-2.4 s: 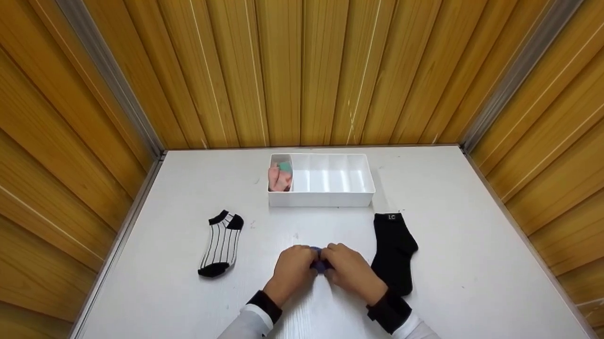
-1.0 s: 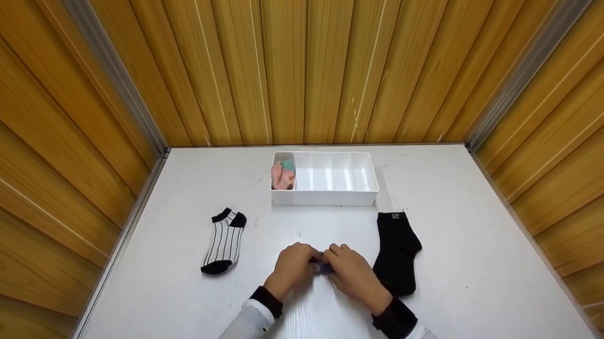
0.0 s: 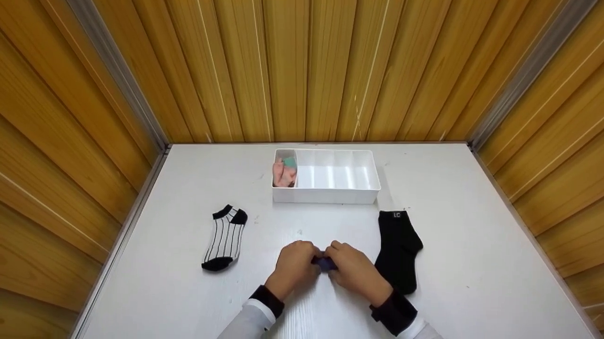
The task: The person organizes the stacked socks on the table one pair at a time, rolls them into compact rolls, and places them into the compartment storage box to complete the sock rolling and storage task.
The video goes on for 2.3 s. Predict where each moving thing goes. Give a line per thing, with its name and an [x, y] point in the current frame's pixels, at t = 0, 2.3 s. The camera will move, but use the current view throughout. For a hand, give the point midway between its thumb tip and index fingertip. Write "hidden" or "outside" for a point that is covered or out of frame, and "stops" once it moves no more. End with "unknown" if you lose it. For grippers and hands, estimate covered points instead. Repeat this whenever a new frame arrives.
left hand: [325, 266] [278, 184]

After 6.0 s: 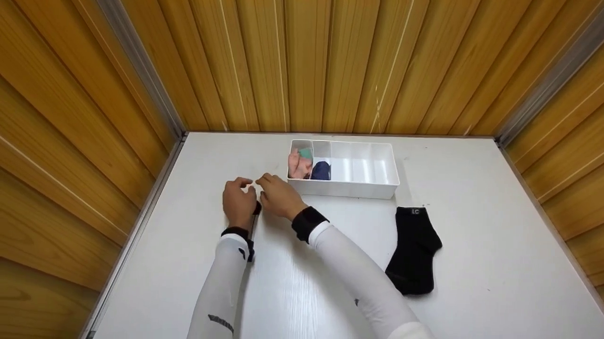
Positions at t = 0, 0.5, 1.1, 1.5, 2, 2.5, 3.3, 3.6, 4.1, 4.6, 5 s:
black and white striped socks: [255, 217] [245, 227] [268, 238] [305, 247] [320, 247] [317, 216] [325, 223] [337, 229] [339, 232] [331, 231] [325, 229]
left hand: [258, 188] [246, 202] [279, 210] [316, 220] [329, 225] [346, 239] [339, 257] [336, 264] [333, 262] [340, 259] [336, 255]
right hand: [265, 191] [257, 212] [289, 222] [329, 231] [343, 229] [352, 258] [348, 245] [346, 263] [343, 265] [346, 260] [345, 256]

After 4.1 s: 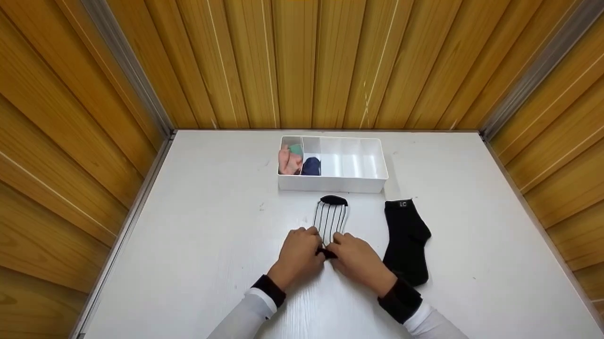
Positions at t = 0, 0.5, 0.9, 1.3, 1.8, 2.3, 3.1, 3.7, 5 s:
black and white striped socks: [329, 226] [322, 225] [315, 224] [316, 224] [319, 224] stops

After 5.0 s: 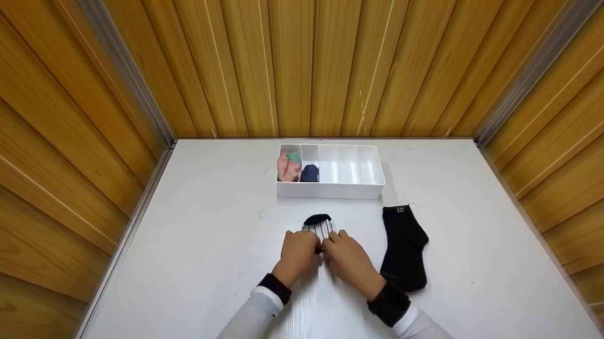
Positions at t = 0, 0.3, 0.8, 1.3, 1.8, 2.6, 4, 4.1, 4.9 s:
black and white striped socks: [320, 234] [322, 235] [322, 235] [323, 237] [324, 239] [328, 247] stops

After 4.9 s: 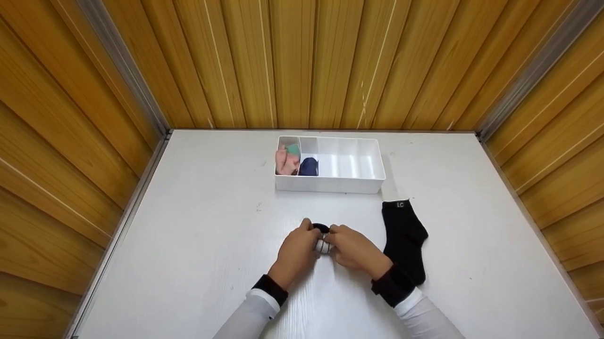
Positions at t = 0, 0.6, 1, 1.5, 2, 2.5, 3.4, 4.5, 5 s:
left hand: [322, 248] [319, 247] [320, 246] [323, 249] [323, 246] [326, 247] [325, 244] [287, 184] [281, 172]

